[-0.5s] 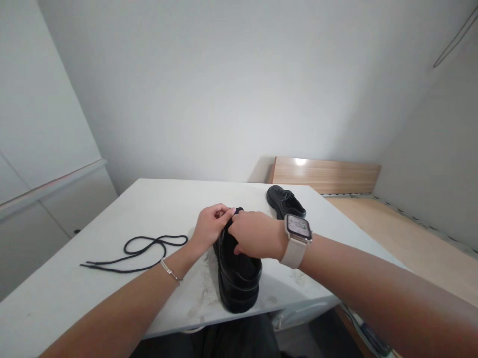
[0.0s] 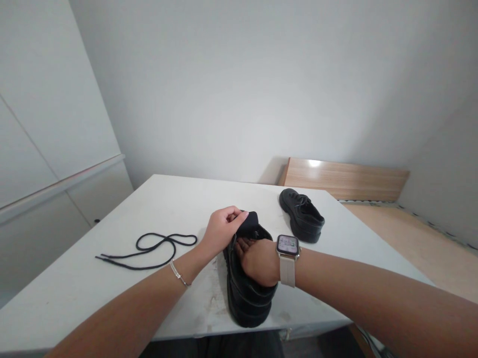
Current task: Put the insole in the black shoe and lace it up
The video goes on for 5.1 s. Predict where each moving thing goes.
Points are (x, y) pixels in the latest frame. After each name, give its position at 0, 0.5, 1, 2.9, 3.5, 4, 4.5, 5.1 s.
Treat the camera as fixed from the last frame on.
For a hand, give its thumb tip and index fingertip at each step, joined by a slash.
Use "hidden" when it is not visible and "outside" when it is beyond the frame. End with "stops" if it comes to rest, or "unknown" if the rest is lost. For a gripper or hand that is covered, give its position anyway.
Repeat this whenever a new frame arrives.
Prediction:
black leather shoe: (249, 278) (249, 277) (248, 277) (240, 260) stops
black shoelace: (151, 249) (151, 249) (151, 249) (170, 253) (203, 260) (223, 214) (211, 233) (213, 231)

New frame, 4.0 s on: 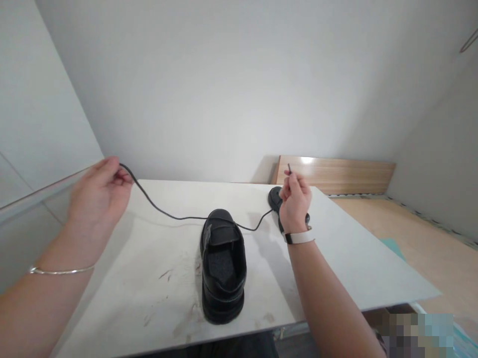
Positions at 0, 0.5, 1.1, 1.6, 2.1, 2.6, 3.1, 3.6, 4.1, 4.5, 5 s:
black shoelace: (205, 218) (196, 235) (196, 232) (218, 220) stops
left hand: (121, 164)/(112, 161) (173, 194)/(174, 198) (193, 213)/(200, 219) (205, 229)/(208, 231) (208, 227)/(209, 230) (207, 230)/(210, 230) (213, 228)/(208, 229) (208, 228)/(214, 229) (218, 226)/(217, 231) (203, 235)/(212, 231) (203, 229)/(208, 233)
right hand: (292, 173)/(287, 175) (238, 206)/(240, 210) (236, 213)/(238, 216) (235, 222)/(239, 225) (237, 226)/(240, 228) (238, 226)/(238, 229) (235, 222)/(236, 231) (240, 232)/(228, 227) (239, 231)/(228, 228) (240, 230)/(231, 228) (240, 230)/(232, 230)

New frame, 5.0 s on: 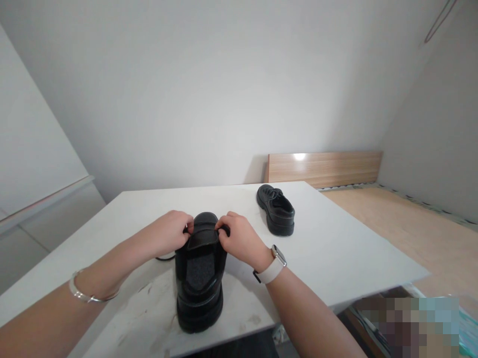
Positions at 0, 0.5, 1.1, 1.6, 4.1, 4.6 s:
black shoelace: (203, 226) (208, 218) (198, 213) (192, 220) (140, 168) (141, 180)
left hand: (184, 234)/(190, 238) (208, 214)/(207, 219) (204, 207)/(199, 207) (198, 218)/(195, 217) unknown
right hand: (223, 231)/(215, 232) (213, 214)/(207, 215) (201, 207)/(203, 207) (205, 206)/(205, 204) unknown

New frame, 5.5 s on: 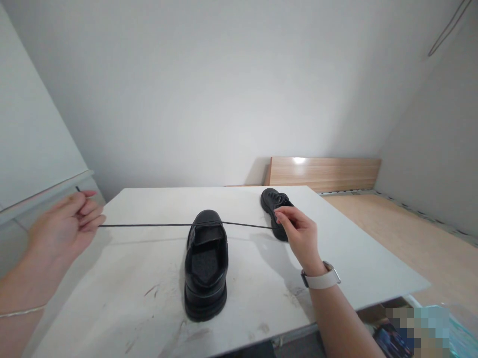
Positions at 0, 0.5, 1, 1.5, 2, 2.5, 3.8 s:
left hand: (104, 191)/(96, 198) (106, 201)/(107, 209) (189, 232)/(190, 235) (185, 239)/(188, 244) (187, 234)/(191, 237) (190, 231)/(193, 234) (192, 234)/(190, 239)
right hand: (278, 214)/(276, 215) (273, 222)/(271, 224) (227, 216)/(221, 216) (225, 224)/(219, 225) (225, 226)/(225, 228) stops

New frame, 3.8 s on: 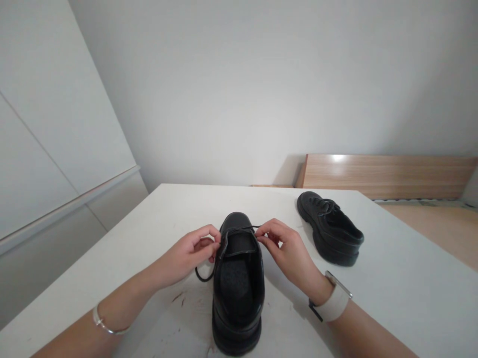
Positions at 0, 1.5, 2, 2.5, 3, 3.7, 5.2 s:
black shoelace: (238, 230) (236, 230) (239, 232) (239, 232) (242, 223) (250, 224) (241, 233)
left hand: (221, 243)/(218, 247) (215, 237)/(219, 240) (221, 240)/(232, 237) (227, 237)/(228, 243) (233, 152)/(224, 150) (247, 167)/(242, 161) (216, 244)/(222, 248)
right hand: (259, 236)/(256, 239) (255, 237)/(253, 240) (251, 251)/(246, 228) (255, 236)/(251, 242) (265, 143)/(264, 153) (258, 181)/(257, 176) (265, 243)/(262, 246)

